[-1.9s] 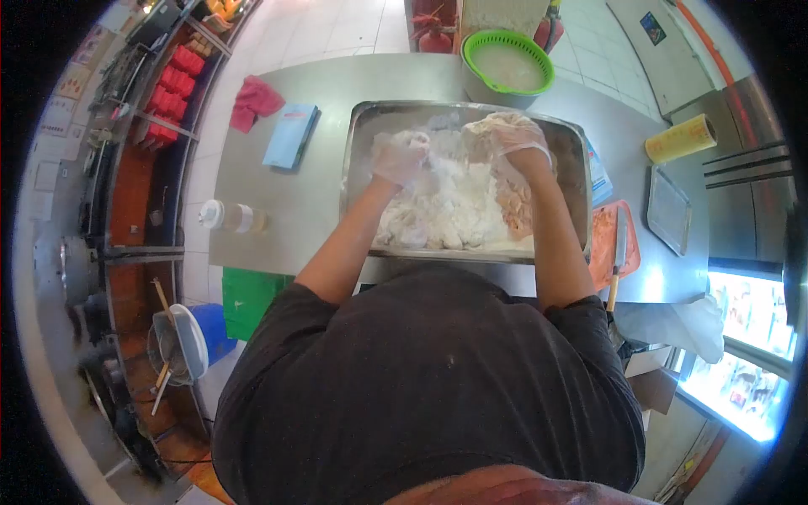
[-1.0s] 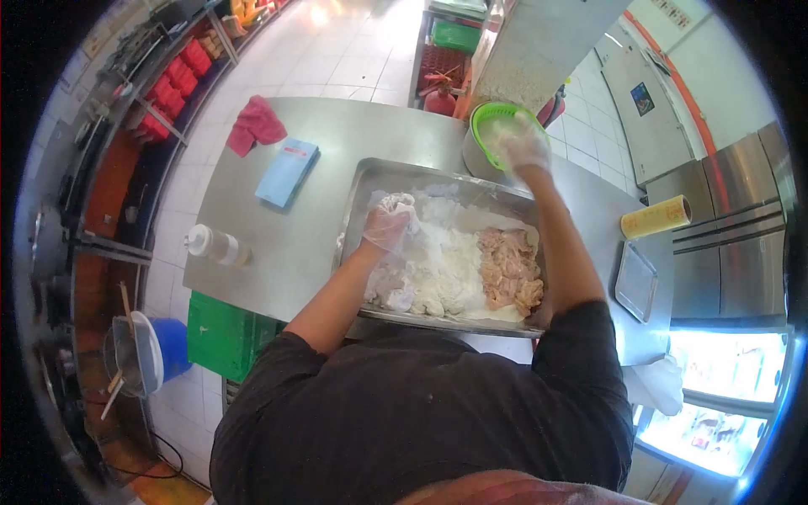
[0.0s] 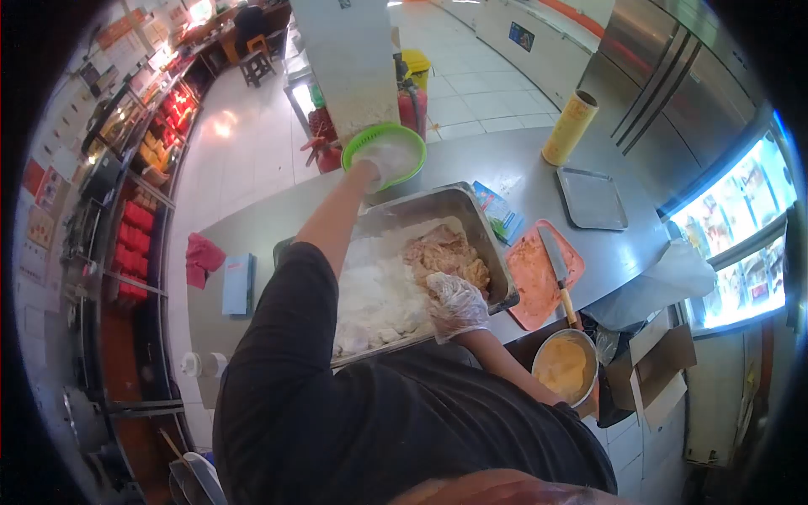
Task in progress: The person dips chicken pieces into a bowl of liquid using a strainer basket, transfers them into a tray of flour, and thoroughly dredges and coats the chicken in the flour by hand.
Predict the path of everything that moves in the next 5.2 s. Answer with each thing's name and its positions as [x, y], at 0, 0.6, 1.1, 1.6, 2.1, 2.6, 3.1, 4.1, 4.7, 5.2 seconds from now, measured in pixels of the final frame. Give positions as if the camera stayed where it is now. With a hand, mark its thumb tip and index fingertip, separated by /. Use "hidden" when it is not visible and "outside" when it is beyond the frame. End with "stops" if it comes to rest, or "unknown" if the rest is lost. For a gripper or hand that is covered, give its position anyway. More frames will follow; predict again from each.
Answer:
floured chicken pieces: hidden hidden hidden hidden hidden hidden hidden [322, 288] [339, 292] [341, 278]
left hand: [395, 159]/[398, 149] [339, 325]/[338, 310] [339, 329]/[338, 325] [360, 313]/[359, 318] [333, 278]/[341, 279] [362, 287]/[354, 286] [363, 305]/[354, 294] [337, 298]/[330, 294] [353, 302]/[344, 296] [351, 285]/[348, 276]
right hand: [432, 300]/[435, 281] [383, 320]/[374, 306] [358, 321]/[364, 306] [362, 315]/[362, 308] [368, 281]/[370, 275] [383, 323]/[389, 312] [394, 321]/[397, 309] [365, 270]/[378, 262] [374, 295]/[383, 284] [368, 271]/[373, 264]

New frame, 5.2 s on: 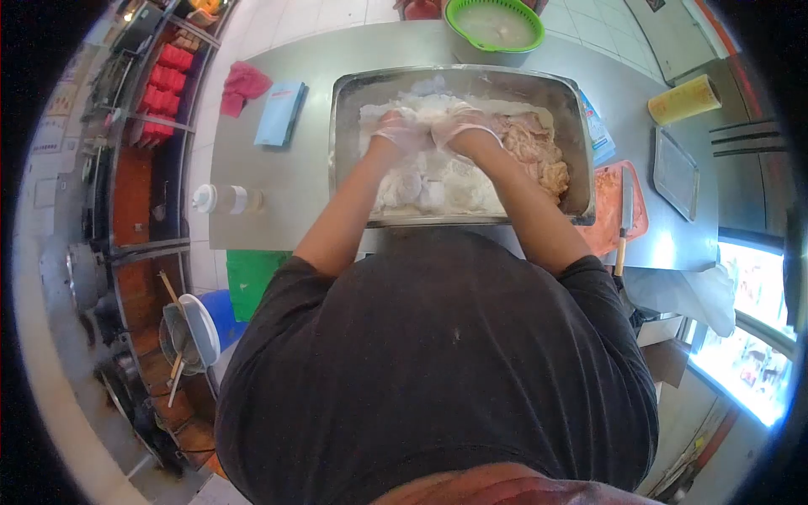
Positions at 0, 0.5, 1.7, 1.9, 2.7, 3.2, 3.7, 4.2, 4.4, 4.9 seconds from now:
floured chicken pieces: [446, 126] [478, 125] [476, 103] [468, 102] [477, 8] [494, 27] [494, 27] hidden hidden hidden
floured chicken pieces: [412, 126] [435, 109] [409, 110] [430, 107] [421, 113] [415, 112] [463, 33] [527, 22] [512, 24] [512, 24]
left hand: [422, 137]/[419, 126] [434, 111]/[434, 103] [425, 116]/[418, 109] [437, 118]/[432, 113] [430, 109]/[428, 118] [425, 109]/[427, 118] [478, 36]/[470, 45] [531, 20]/[525, 12] [511, 5]/[504, 1] [519, 33]/[518, 27]
right hand: [451, 127]/[457, 122] [470, 131]/[470, 128] [457, 102]/[470, 95] [459, 102]/[464, 97] [468, 3]/[473, 0] outside [515, 155]/[521, 140] [535, 169]/[538, 160] stops

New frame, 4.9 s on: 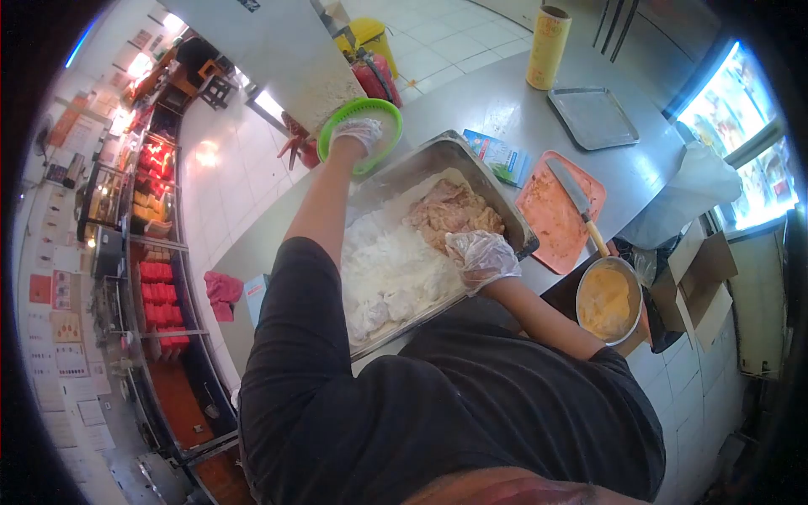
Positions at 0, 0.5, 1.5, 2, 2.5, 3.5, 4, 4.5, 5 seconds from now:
floured chicken pieces: hidden hidden hidden hidden hidden [390, 242] [378, 252] [380, 246] [379, 227]
floured chicken pieces: hidden hidden hidden hidden hidden [332, 278] [354, 272] [355, 265] [345, 267]
left hand: [378, 134]/[376, 128] [350, 186]/[345, 180] [351, 279]/[350, 279] [349, 290]/[348, 287] [379, 293]/[370, 285] [342, 286]/[340, 285] [363, 281]/[363, 277] [361, 273]/[362, 266] [356, 278]/[352, 265]
right hand: [459, 255]/[455, 239] [457, 257]/[456, 242] [351, 286]/[357, 274] [402, 307]/[402, 292] [399, 322]/[398, 307] [387, 263]/[393, 250] [372, 265]/[376, 253] [373, 252]/[376, 243] [366, 238]/[367, 234]

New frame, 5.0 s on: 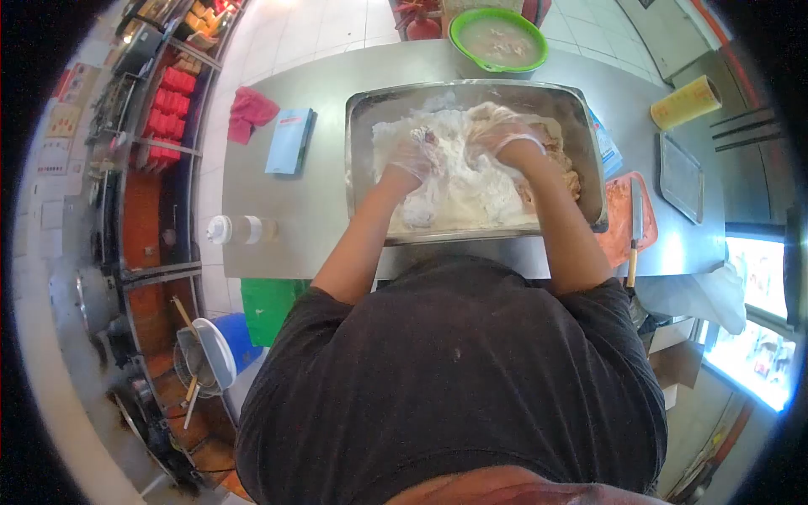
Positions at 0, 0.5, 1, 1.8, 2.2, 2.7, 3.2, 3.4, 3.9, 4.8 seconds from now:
floured chicken pieces: [485, 125] [485, 24] [494, 34] hidden hidden hidden hidden hidden hidden hidden
floured chicken pieces: [424, 140] [420, 137] [415, 137] [520, 37] [514, 46] [501, 48] hidden hidden hidden hidden
left hand: [428, 157]/[432, 143] [425, 148]/[424, 134] [421, 145]/[423, 139] [527, 42]/[525, 37] [522, 58]/[512, 43] [498, 52]/[501, 53] [465, 112]/[470, 106] [420, 194]/[422, 186] [432, 205]/[419, 199] [404, 189]/[398, 183]
right hand: [476, 126]/[474, 123] [471, 18]/[473, 8] [494, 11]/[492, 5] [534, 198]/[536, 191] [534, 199]/[538, 192] [529, 198]/[534, 193] [526, 204]/[531, 196] [500, 219]/[504, 206] [459, 205]/[460, 194] [485, 165]/[484, 159]

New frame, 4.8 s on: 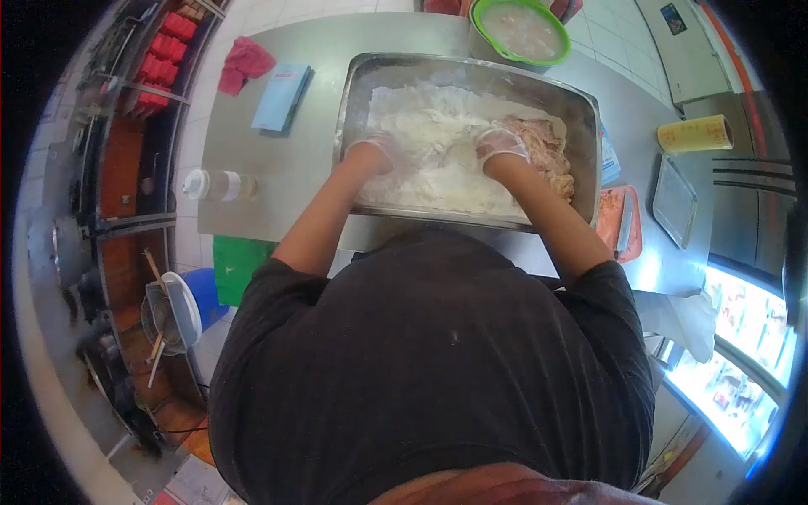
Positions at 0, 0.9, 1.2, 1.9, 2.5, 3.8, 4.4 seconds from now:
floured chicken pieces: [472, 141] [490, 119] [482, 124] [476, 119] [464, 136] [464, 122] [480, 92]
floured chicken pieces: [404, 154] [417, 116] [422, 115] [406, 117] [395, 138] [431, 111] [436, 107]
left hand: [394, 162]/[389, 154] [426, 126]/[426, 119] [431, 132]/[425, 125] [399, 117]/[401, 115] [391, 147]/[386, 145] [440, 122]/[442, 111] [424, 121]/[427, 116]
right hand: [483, 150]/[483, 144] [484, 129]/[479, 117] [488, 128]/[488, 119] [482, 124]/[482, 131] [441, 141]/[450, 127] [460, 127]/[462, 121] [482, 100]/[481, 97]

